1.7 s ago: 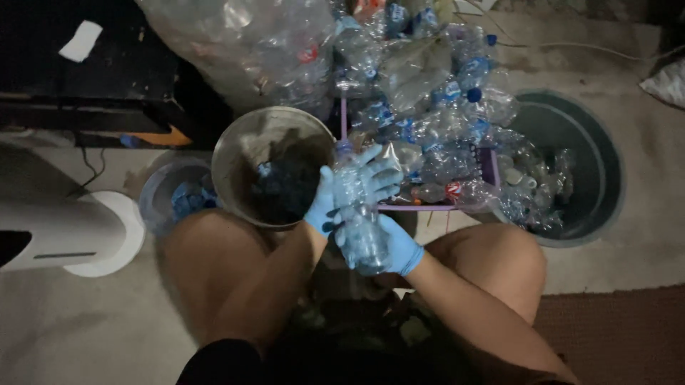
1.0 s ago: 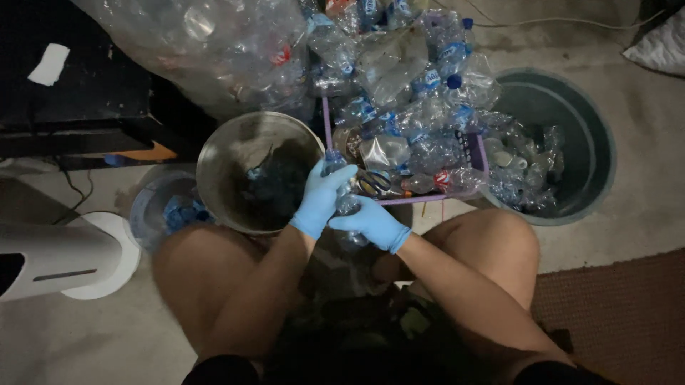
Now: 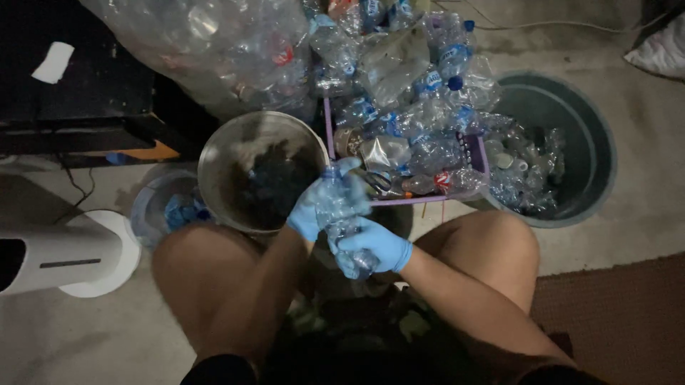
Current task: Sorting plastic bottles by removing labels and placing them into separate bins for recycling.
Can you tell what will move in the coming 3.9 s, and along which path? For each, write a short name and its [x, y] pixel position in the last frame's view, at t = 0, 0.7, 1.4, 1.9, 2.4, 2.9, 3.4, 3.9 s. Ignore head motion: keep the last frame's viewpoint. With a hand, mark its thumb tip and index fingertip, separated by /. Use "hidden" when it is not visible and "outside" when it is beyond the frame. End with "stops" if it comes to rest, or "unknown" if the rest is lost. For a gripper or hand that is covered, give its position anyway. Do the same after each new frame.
clear unlabeled plastic bottle: [347, 222] [340, 195] [340, 208] [331, 206] [335, 199] [340, 196] [432, 151] [550, 125]
left hand: [324, 184]/[358, 157] [338, 162]/[337, 168] [296, 169]/[327, 130] [333, 161]/[338, 152] [335, 167]/[335, 159] [338, 167]/[337, 162] [367, 145]/[351, 120] [355, 161]/[336, 135]
right hand: [338, 249]/[332, 244] [331, 214]/[346, 205] [336, 208]/[329, 213] [318, 212]/[316, 210] [330, 211]/[339, 208] [344, 211]/[349, 211] [424, 156]/[424, 152] [556, 118]/[552, 122]

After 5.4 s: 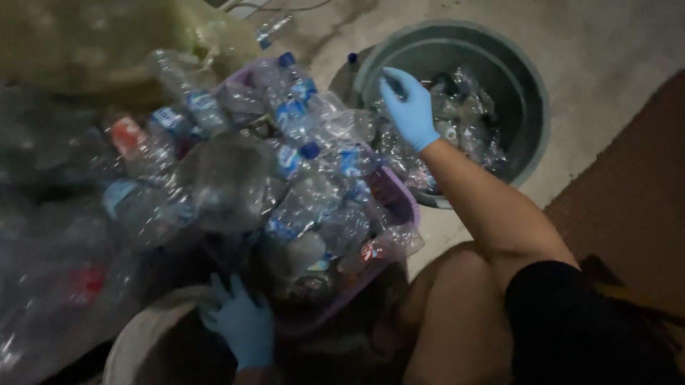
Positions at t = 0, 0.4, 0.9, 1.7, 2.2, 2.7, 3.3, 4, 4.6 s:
clear Aqua water bottle: [312, 173] [308, 179] [300, 190] outside [281, 335] [277, 351] [274, 376] [282, 351] [284, 348]
dark blue bottle cap: [309, 151] hidden hidden hidden hidden hidden [228, 363] [236, 355] [238, 359]
blue Aqua label: hidden hidden [283, 192] outside [272, 352] [267, 376] outside [274, 376] [275, 374]
left hand: [257, 298]/[234, 276] [256, 300]/[228, 280] [259, 313]/[222, 302] outside outside/[273, 368] outside/[290, 374] outside outside/[223, 380] outside
right hand: [382, 83]/[383, 71] [279, 157]/[301, 102] [276, 235]/[307, 188] outside [270, 384]/[277, 324] outside/[259, 374] outside [295, 376]/[277, 351] [298, 371]/[277, 347]

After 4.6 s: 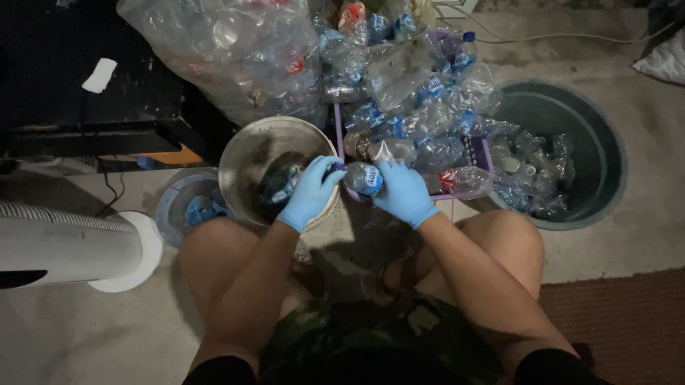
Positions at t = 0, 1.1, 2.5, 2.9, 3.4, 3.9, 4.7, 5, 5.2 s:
clear Aqua water bottle: [371, 181] [374, 172] [370, 168] [346, 164] [348, 163] [363, 181] [347, 184] [331, 174] [335, 170]
dark blue bottle cap: [338, 168] [337, 164] [270, 154] [185, 188] hidden hidden hidden hidden hidden
blue Aqua label: [369, 180] [372, 171] [370, 168] [348, 165] [350, 166] [360, 164] [342, 169] [326, 157] [331, 155]
left hand: [344, 169]/[342, 161] [344, 164]/[343, 160] [281, 156]/[273, 147] [193, 181]/[192, 182] [156, 196]/[159, 209] [294, 148]/[291, 134] [344, 151]/[349, 145] [315, 143]/[321, 142] [320, 141]/[344, 141]
right hand: [376, 196]/[376, 169] [383, 186]/[385, 159] [368, 189]/[379, 148] [340, 189]/[350, 155] [337, 188]/[352, 158] [354, 183]/[352, 168] [356, 193]/[338, 196] [340, 201]/[336, 191] [347, 198]/[343, 187]

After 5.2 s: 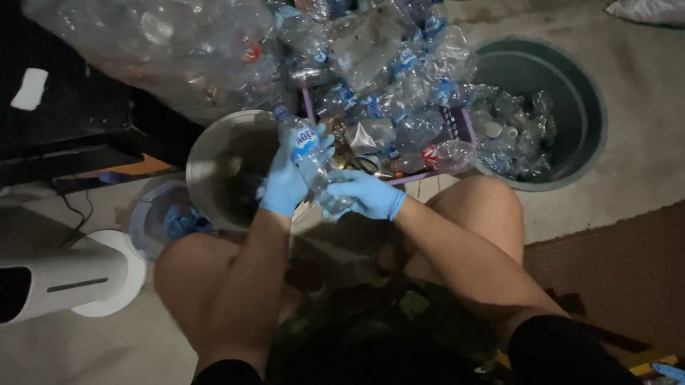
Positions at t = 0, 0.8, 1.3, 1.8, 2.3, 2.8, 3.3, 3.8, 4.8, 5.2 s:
clear Aqua water bottle: [311, 160] [310, 167] [306, 162] [294, 157] [281, 161] [281, 160] [282, 160] [283, 163] [340, 168] [341, 165]
blue Aqua label: [304, 144] [304, 153] [299, 150] [283, 142] [273, 147] [273, 146] [274, 146] [277, 149] [333, 149] [337, 145]
black-handled scissors: [359, 164] [358, 167] [359, 154] [343, 186] [336, 188] [336, 187] [336, 187] [363, 154] hidden hidden
left hand: [290, 130]/[317, 127] [290, 139]/[309, 137] [292, 139]/[291, 138] [273, 131]/[278, 125] [269, 135]/[272, 127] [272, 134]/[274, 126] [272, 135]/[273, 126] [268, 137]/[278, 127] [328, 154]/[310, 126] [338, 162]/[333, 155]
right hand: [327, 189]/[322, 178] [358, 172]/[366, 160] [363, 179]/[362, 165] [333, 190]/[330, 192] [329, 196]/[329, 204] [326, 201]/[327, 201] [325, 202]/[324, 199] [361, 168]/[364, 159] [337, 151]/[332, 146] [336, 149]/[333, 140]

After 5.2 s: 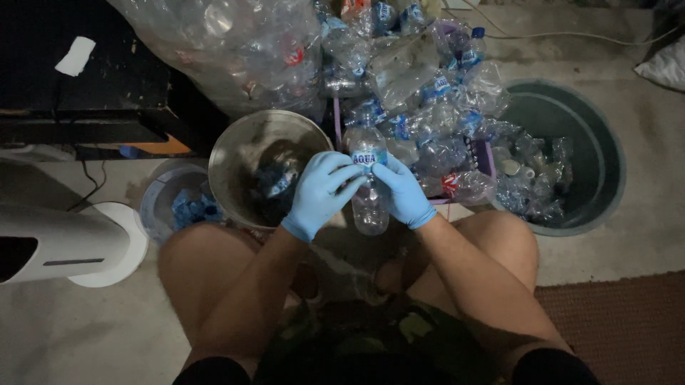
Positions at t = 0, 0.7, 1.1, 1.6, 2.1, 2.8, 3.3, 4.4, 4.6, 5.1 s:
clear Aqua water bottle: [367, 180] [367, 181] [365, 181] [366, 177] [365, 176] [361, 175] [361, 171] [353, 167] stops
blue Aqua label: [366, 159] [366, 159] [364, 160] [365, 159] [365, 160] [356, 161] [357, 156] [346, 151] stops
left hand: [365, 176]/[362, 169] [365, 174]/[362, 170] [355, 169]/[353, 168] [357, 166]/[353, 166] [359, 168]/[356, 167] [330, 155]/[330, 157] [360, 164]/[344, 160] [332, 155]/[327, 153] [342, 154]/[331, 149] [326, 148]/[327, 146]
right hand: [365, 163]/[363, 154] [361, 164]/[367, 155] [361, 163]/[363, 148] [361, 163]/[364, 150] [361, 166]/[369, 152] [339, 192]/[370, 145] [352, 181]/[373, 142] [355, 174]/[364, 141] [356, 175]/[366, 142] [361, 174]/[367, 145]

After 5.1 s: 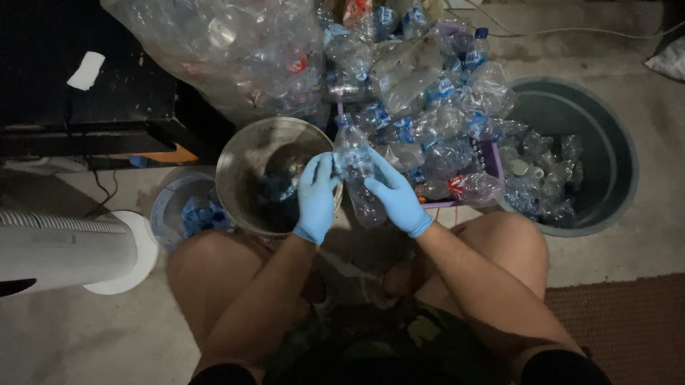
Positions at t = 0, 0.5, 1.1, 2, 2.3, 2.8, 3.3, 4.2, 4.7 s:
clear Aqua water bottle: [358, 172] [359, 172] [361, 173] [356, 171] [355, 170] [353, 170] [362, 178] [371, 177] [354, 212]
blue Aqua label: [348, 159] [349, 159] [348, 161] [343, 156] [338, 160] [333, 162] [328, 165] [291, 176] hidden
left hand: [330, 154]/[331, 152] [335, 157]/[335, 151] [333, 157]/[333, 150] [334, 160]/[331, 153] [334, 163]/[329, 154] [333, 161]/[331, 152] [334, 162]/[331, 154] [298, 176]/[289, 171] [331, 171]/[365, 143]
right hand: [366, 179]/[370, 150] [369, 179]/[371, 149] [370, 178]/[366, 152] [376, 169]/[377, 152] [346, 192]/[365, 151] [361, 184]/[364, 160] [363, 198]/[365, 155] [362, 182]/[365, 170] [360, 217]/[343, 212]

